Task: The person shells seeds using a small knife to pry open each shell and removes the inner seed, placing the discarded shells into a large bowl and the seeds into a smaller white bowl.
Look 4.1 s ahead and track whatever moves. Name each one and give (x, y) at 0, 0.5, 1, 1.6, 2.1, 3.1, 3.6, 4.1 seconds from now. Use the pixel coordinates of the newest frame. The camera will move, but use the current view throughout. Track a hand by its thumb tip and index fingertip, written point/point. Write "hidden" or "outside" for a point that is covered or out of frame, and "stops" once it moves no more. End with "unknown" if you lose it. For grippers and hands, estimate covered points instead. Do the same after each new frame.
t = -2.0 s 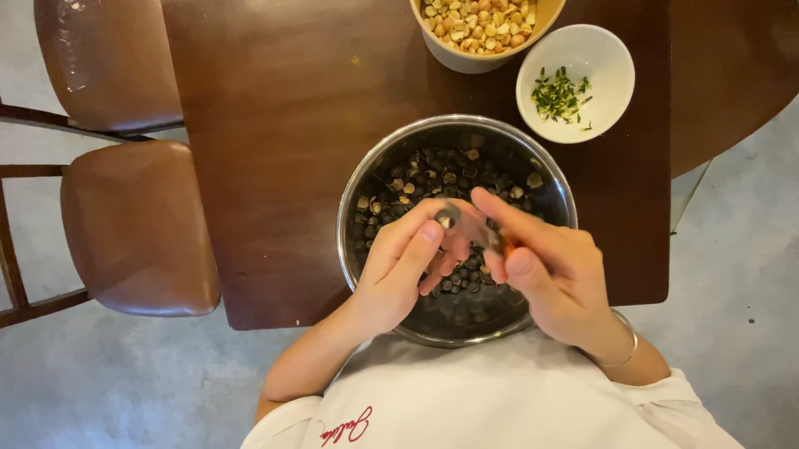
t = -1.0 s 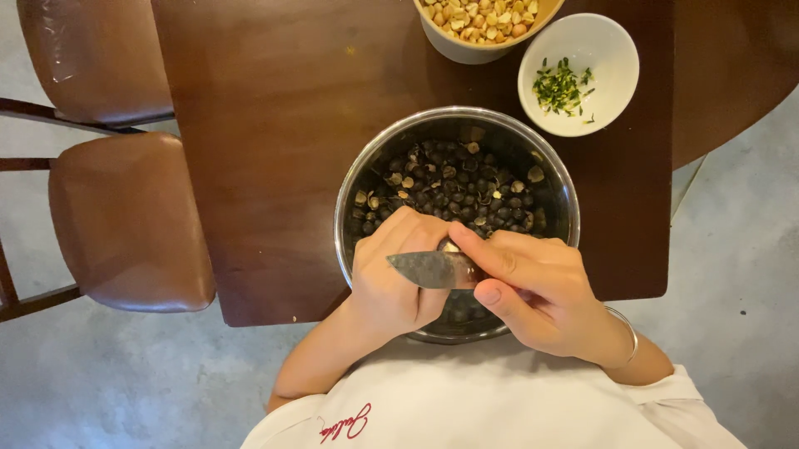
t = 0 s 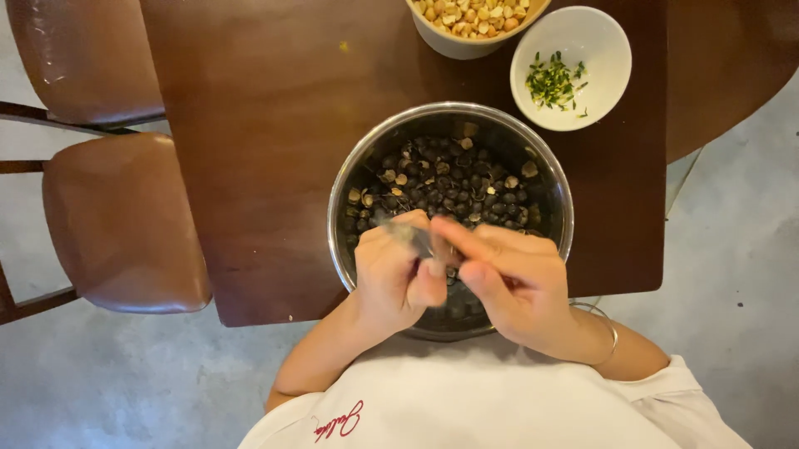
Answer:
small knife with orange handle: (434, 247) (440, 254) (438, 267) (447, 280) (453, 278) (549, 225) (635, 188) (623, 185)
dark round lotus seed: (423, 239) (427, 233) (431, 242) (435, 255) (436, 256) hidden hidden hidden
left hand: (462, 275)/(450, 278) (433, 248)/(443, 245) (438, 260)/(434, 240) (448, 260)/(422, 255) (449, 282)/(430, 260) (444, 211)/(432, 196) (485, 174)/(465, 172) (490, 197)/(487, 192)
right hand: (468, 257)/(451, 217) (466, 272)/(446, 220) (459, 280)/(443, 227) (474, 288)/(451, 232) (482, 284)/(453, 232) (563, 242)/(539, 187) (659, 214)/(622, 161) (600, 227)/(591, 178)

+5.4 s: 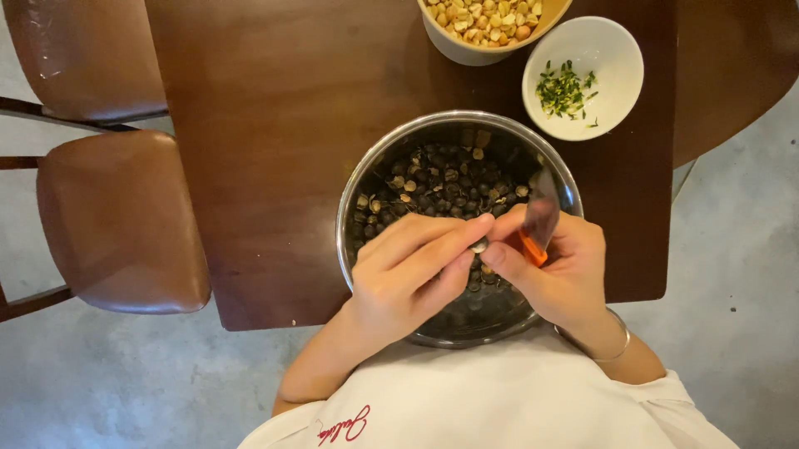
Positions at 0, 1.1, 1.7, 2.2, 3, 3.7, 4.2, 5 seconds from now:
small knife with orange handle: (538, 224) (460, 264) (466, 266) (485, 233) (464, 263) (460, 261) (496, 239) (471, 251)
dark lotus seed with pale kernel: (479, 244) (450, 239) (456, 241) (459, 235) (461, 240) (459, 235) (476, 228) (463, 229)
left hand: (472, 252)/(481, 219) (444, 243)/(444, 218) (457, 250)/(458, 226) (462, 240)/(461, 228) (459, 245)/(460, 236) (452, 236)/(457, 211) (475, 235)/(465, 213) (462, 239)/(472, 218)
right hand: (494, 253)/(497, 237) (483, 286)/(467, 225) (493, 282)/(470, 229) (521, 253)/(472, 232) (487, 281)/(470, 227) (483, 272)/(475, 224) (522, 254)/(486, 218) (497, 266)/(479, 214)

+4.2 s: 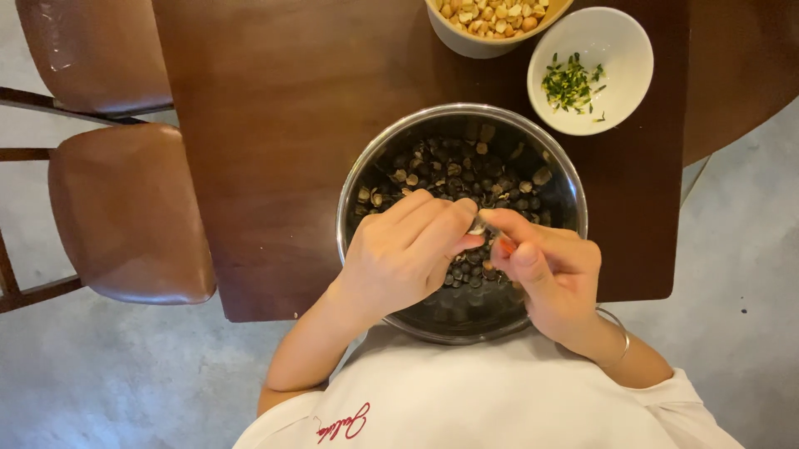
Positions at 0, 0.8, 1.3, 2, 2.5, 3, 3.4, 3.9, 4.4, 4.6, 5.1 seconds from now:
small knife with orange handle: (497, 237) (471, 249) (468, 268) (470, 250) (465, 240) (457, 260) (464, 246) (480, 215) (459, 246) (459, 255) (515, 212)
dark lotus seed with pale kernel: (477, 226) (463, 227) (460, 240) (455, 233) (450, 233) (446, 234) (448, 230) (461, 209) (462, 221) (456, 226) (476, 250)
left hand: (476, 233)/(465, 211) (462, 237)/(473, 216) (455, 246)/(465, 223) (469, 254)/(459, 241) (439, 234)/(457, 242) (444, 241)/(464, 243) (447, 241)/(468, 236) (461, 220)/(451, 192) (451, 231)/(469, 185) (445, 225)/(472, 199) (470, 253)/(479, 230)
right hand: (524, 252)/(487, 215) (498, 265)/(480, 212) (492, 281)/(472, 223) (504, 268)/(472, 226) (497, 256)/(467, 209) (485, 275)/(463, 224) (506, 263)/(470, 220) (508, 248)/(484, 200) (478, 266)/(477, 218) (477, 269)/(472, 219) (525, 246)/(514, 192)

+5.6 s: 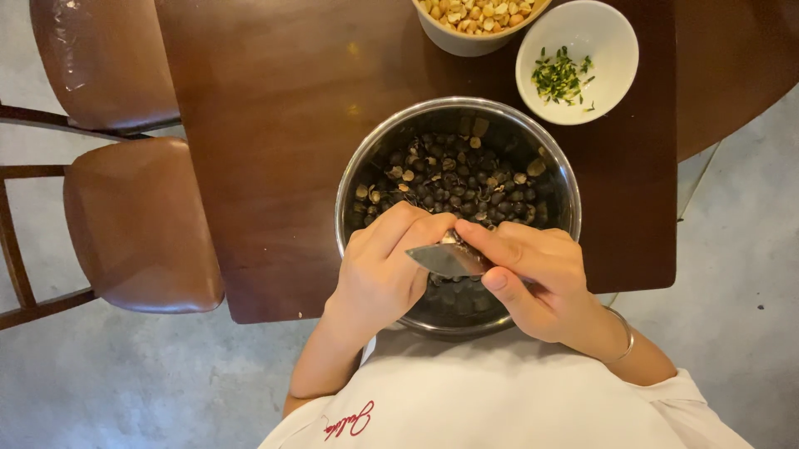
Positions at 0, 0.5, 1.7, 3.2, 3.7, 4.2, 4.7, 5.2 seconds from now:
small knife with orange handle: (457, 259) (464, 250) (504, 212) (527, 188) (536, 207) (479, 260) (466, 278) (463, 270)
dark lotus seed with pale kernel: (451, 237) (456, 233) (471, 245) (458, 253) (444, 240) (455, 247) (451, 253) (448, 248)
left hand: (437, 236)/(448, 216) (451, 243)/(450, 217) (472, 246)/(479, 213) (467, 256)/(456, 235) (452, 253)/(436, 224) (460, 257)/(447, 231) (450, 262)/(440, 237) (447, 259)/(435, 235)
right hand: (482, 272)/(465, 224) (491, 268)/(473, 225) (483, 255)/(481, 231) (466, 240)/(462, 250) (488, 226)/(467, 205) (511, 265)/(452, 212) (500, 285)/(448, 221) (492, 275)/(442, 217)

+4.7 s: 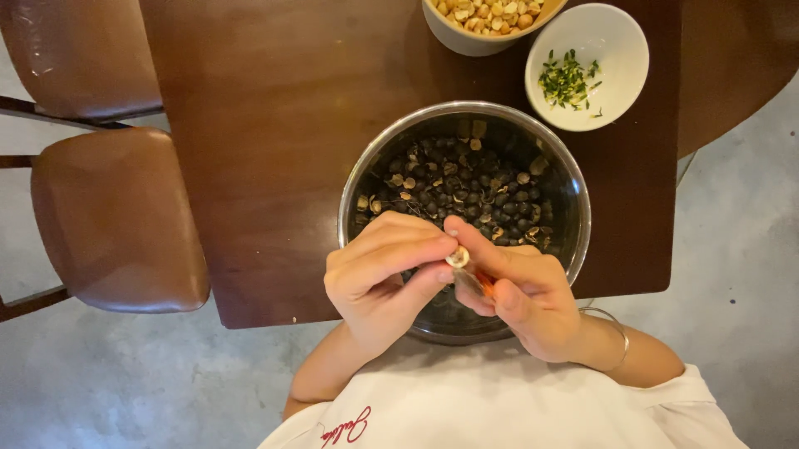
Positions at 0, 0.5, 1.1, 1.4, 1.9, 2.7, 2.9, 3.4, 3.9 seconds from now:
small knife with orange handle: (472, 282) (469, 274) (451, 276) (465, 258) outside (453, 231) (453, 234) (455, 231) (438, 198)
dark lotus seed with pale kernel: (458, 257) (455, 252) (453, 258) (440, 248) (406, 181) (403, 210) (401, 213) (401, 215) (445, 218)
left hand: (457, 267)/(447, 241) (454, 263)/(442, 238) (449, 258)/(440, 241) (440, 248)/(441, 235) (395, 195)/(408, 162) (402, 220)/(400, 194) (405, 219)/(398, 197) (409, 217)/(392, 202) (446, 228)/(443, 204)
right hand: (508, 290)/(453, 223) (500, 280)/(446, 219) (485, 293)/(449, 225) (492, 280)/(456, 212) (594, 1)/(558, 35) (492, 262)/(463, 223) (492, 263)/(462, 223) (490, 259)/(464, 220) (475, 256)/(466, 203)

